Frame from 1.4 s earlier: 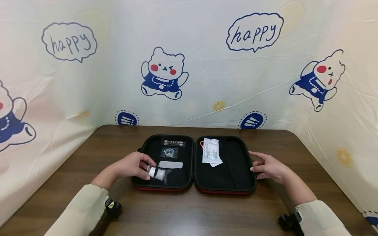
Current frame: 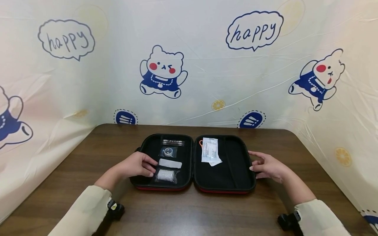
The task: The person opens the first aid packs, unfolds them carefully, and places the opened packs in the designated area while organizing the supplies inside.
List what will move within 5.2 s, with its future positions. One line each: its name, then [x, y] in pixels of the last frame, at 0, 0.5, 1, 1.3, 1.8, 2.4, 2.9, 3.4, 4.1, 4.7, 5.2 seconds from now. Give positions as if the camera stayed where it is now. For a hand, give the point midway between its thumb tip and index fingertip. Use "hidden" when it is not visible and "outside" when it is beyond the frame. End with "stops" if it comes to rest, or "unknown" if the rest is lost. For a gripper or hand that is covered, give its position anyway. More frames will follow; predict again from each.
left hand: [150, 171] [147, 165] [137, 158] [129, 154] [128, 153] [134, 154] stops
right hand: [243, 160] [244, 161] [250, 157] [251, 152] [248, 145] [234, 138] [222, 136] [215, 140] [212, 144] [210, 150] [211, 151]

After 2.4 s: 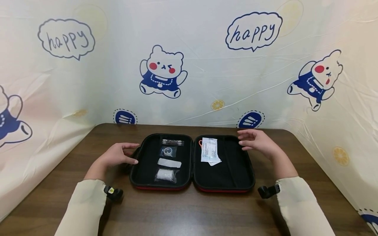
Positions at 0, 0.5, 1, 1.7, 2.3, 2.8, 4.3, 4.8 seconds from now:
large white rectangular packet: [209, 149] [209, 149] [209, 149] [209, 149] [210, 156] [210, 157] [222, 149] [231, 141]
right hand: [234, 138] [221, 136] [214, 140] [211, 144] [210, 150] [211, 150] [221, 142] [235, 135]

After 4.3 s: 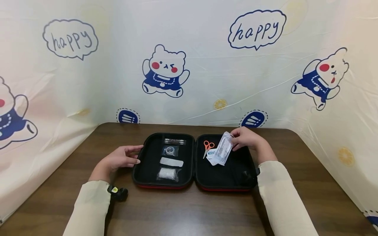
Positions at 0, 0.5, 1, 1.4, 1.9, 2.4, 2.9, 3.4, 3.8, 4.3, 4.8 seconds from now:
large white rectangular packet: [224, 148] [234, 140] [245, 146] [244, 143] [240, 142] [239, 142] [239, 143] [240, 145] [240, 142] [239, 144] [234, 144]
right hand: [224, 142] [237, 134] [249, 137] [250, 143] [244, 143] [240, 143] [243, 140] [242, 142] [241, 138] [239, 141] [234, 142]

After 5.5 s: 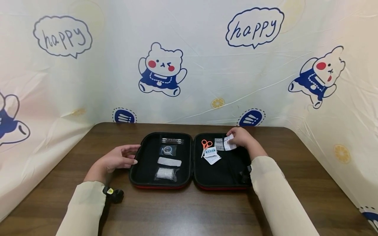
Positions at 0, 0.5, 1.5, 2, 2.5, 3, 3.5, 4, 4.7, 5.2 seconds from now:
large white rectangular packet: [226, 143] [226, 144] [220, 144] [216, 145] [214, 144] stops
right hand: [223, 140] [228, 141] [223, 142] [221, 143] [219, 143] [222, 142] [219, 141] [210, 142] [203, 151] [205, 152]

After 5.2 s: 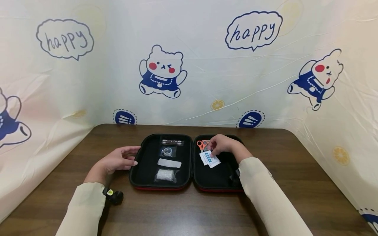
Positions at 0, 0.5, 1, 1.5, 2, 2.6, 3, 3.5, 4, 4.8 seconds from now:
small wipe sachet with blue label: [207, 157] [210, 152] [214, 147] [221, 147] [229, 150] [235, 153] [234, 155] [230, 157] [226, 158] [222, 158]
right hand: [205, 154] [209, 147] [213, 143] [220, 142] [227, 146] [233, 149] [232, 151] [228, 153] [224, 155] [222, 155]

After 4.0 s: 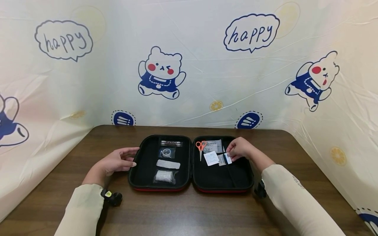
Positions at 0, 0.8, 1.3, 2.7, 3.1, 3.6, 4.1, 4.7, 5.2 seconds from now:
right hand: [223, 156] [221, 156] [220, 156] [208, 155] [208, 154] [206, 155] [208, 157] [211, 153] [215, 151]

